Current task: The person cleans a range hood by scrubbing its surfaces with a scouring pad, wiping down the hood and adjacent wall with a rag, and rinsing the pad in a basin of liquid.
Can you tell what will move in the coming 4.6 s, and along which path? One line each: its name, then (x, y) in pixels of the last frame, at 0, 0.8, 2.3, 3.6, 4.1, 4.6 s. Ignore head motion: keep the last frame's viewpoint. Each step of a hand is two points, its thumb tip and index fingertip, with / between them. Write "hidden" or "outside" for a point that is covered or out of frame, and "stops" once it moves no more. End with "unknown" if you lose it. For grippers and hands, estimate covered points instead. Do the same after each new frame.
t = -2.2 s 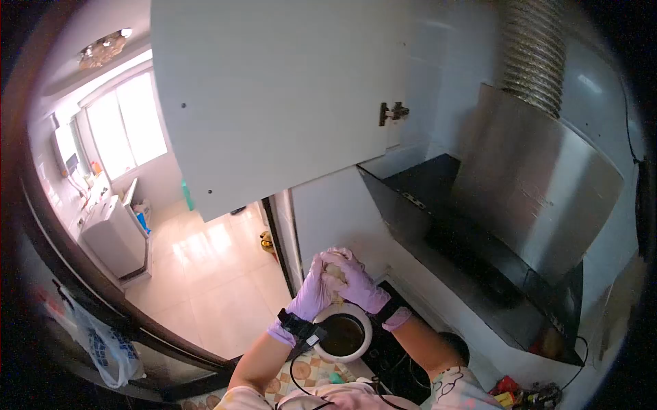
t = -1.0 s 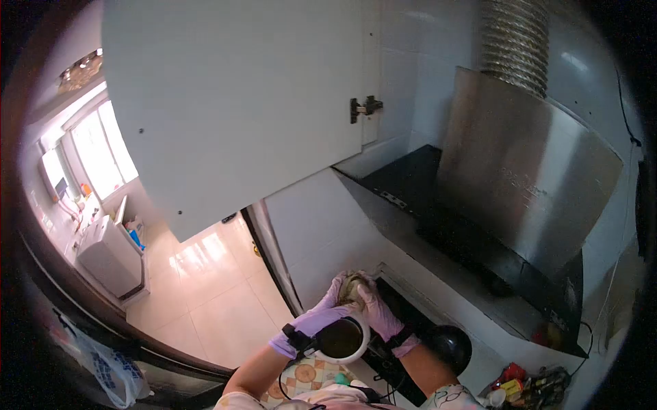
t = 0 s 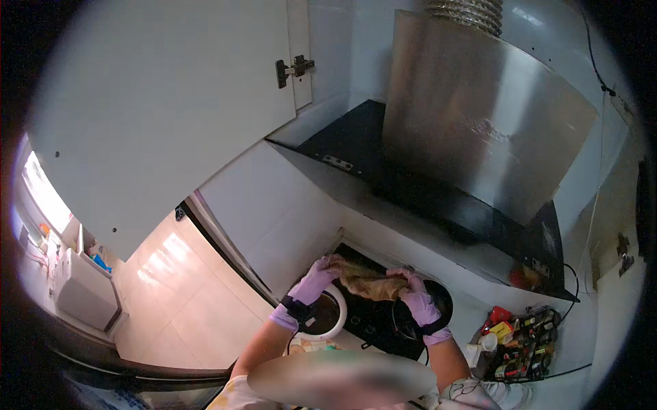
tan cleaning rag: (370, 283) (363, 278) (272, 172) (254, 171) (298, 196) (278, 263)
left hand: (339, 271)/(344, 264) (301, 272)/(303, 267) (227, 264)/(226, 259) (233, 277)/(234, 274) (232, 283)/(233, 279) (267, 285)/(252, 262)
right hand: (396, 285)/(389, 270) (373, 267)/(367, 260) (259, 178)/(274, 155) (246, 191)/(246, 162) (293, 189)/(300, 183) (286, 254)/(278, 248)

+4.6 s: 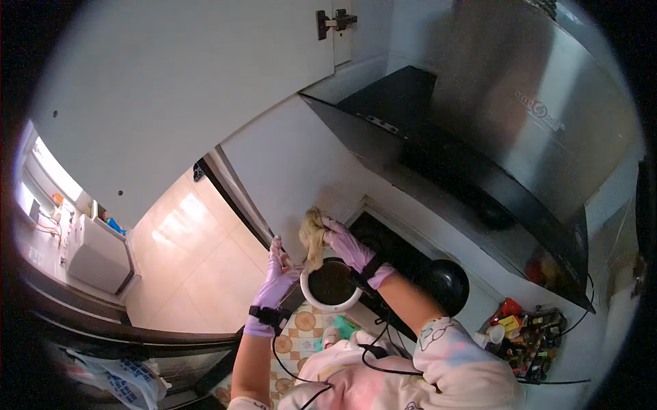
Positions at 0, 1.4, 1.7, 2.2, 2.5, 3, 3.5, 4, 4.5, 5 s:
tan cleaning rag: (312, 238) (391, 293) (389, 288) (386, 293) stops
left hand: (299, 262)/(282, 236) (336, 297)/(337, 292) (334, 302)/(334, 299) (331, 306)/(331, 303) (327, 304)/(325, 300) (326, 310)/(322, 308) (324, 309)/(322, 307) (327, 310)/(326, 307) (327, 306)/(327, 303) (324, 309)/(315, 301)
right hand: (321, 228)/(313, 220) (393, 284)/(393, 284) (389, 283)/(391, 280) (386, 292)/(396, 282) (348, 294)/(348, 287) (342, 292)/(332, 281) (339, 287)/(339, 280) (342, 287)/(334, 280) (340, 276)/(342, 270) (333, 280)/(337, 280)

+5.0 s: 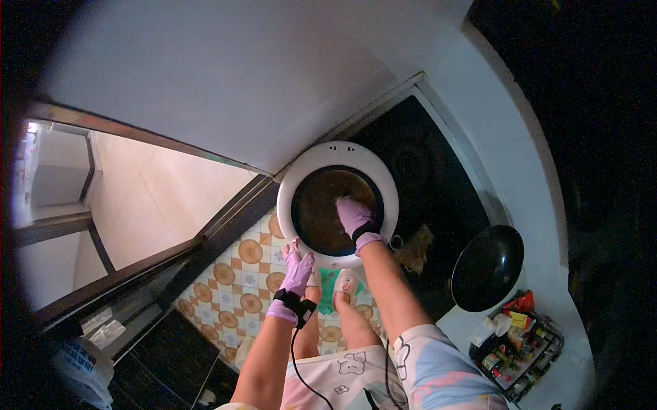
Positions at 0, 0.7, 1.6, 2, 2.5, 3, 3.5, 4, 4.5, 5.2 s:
dark steel scouring pad: hidden hidden (353, 197) (361, 213) (351, 222) (366, 214) (367, 221) (370, 232) (367, 231) (368, 237)
left hand: (309, 253)/(297, 236) (314, 254)/(293, 230) (312, 256)/(293, 231) (346, 249)/(333, 222) (344, 234)/(347, 220) (340, 236)/(329, 215) (336, 240)/(329, 225) (346, 248)/(345, 234) stops
right hand: (335, 203)/(341, 203) (347, 193)/(350, 195) (346, 201)/(346, 195) (360, 222)/(366, 206) (346, 239)/(360, 201) (372, 223)/(376, 195) (364, 230)/(375, 207) (376, 239)/(380, 213) (375, 241)/(378, 212) (377, 243)/(377, 219)

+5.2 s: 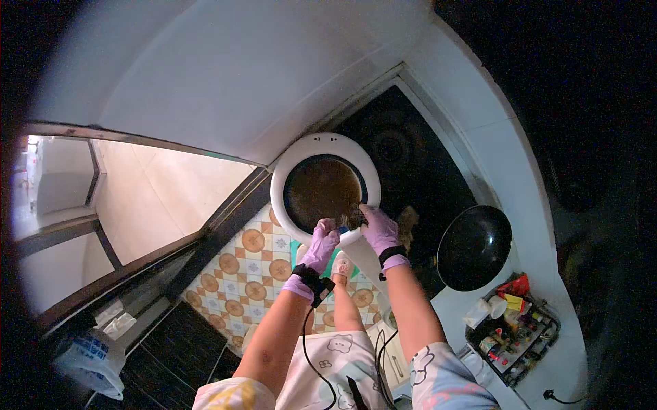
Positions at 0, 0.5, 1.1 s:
dark steel scouring pad: (353, 218) (350, 216) (342, 211)
left hand: (336, 229)/(334, 219) (334, 232)/(332, 222) (339, 217)/(339, 204)
right hand: (362, 224)/(361, 201) (362, 221)/(359, 200) (356, 205)/(367, 187)

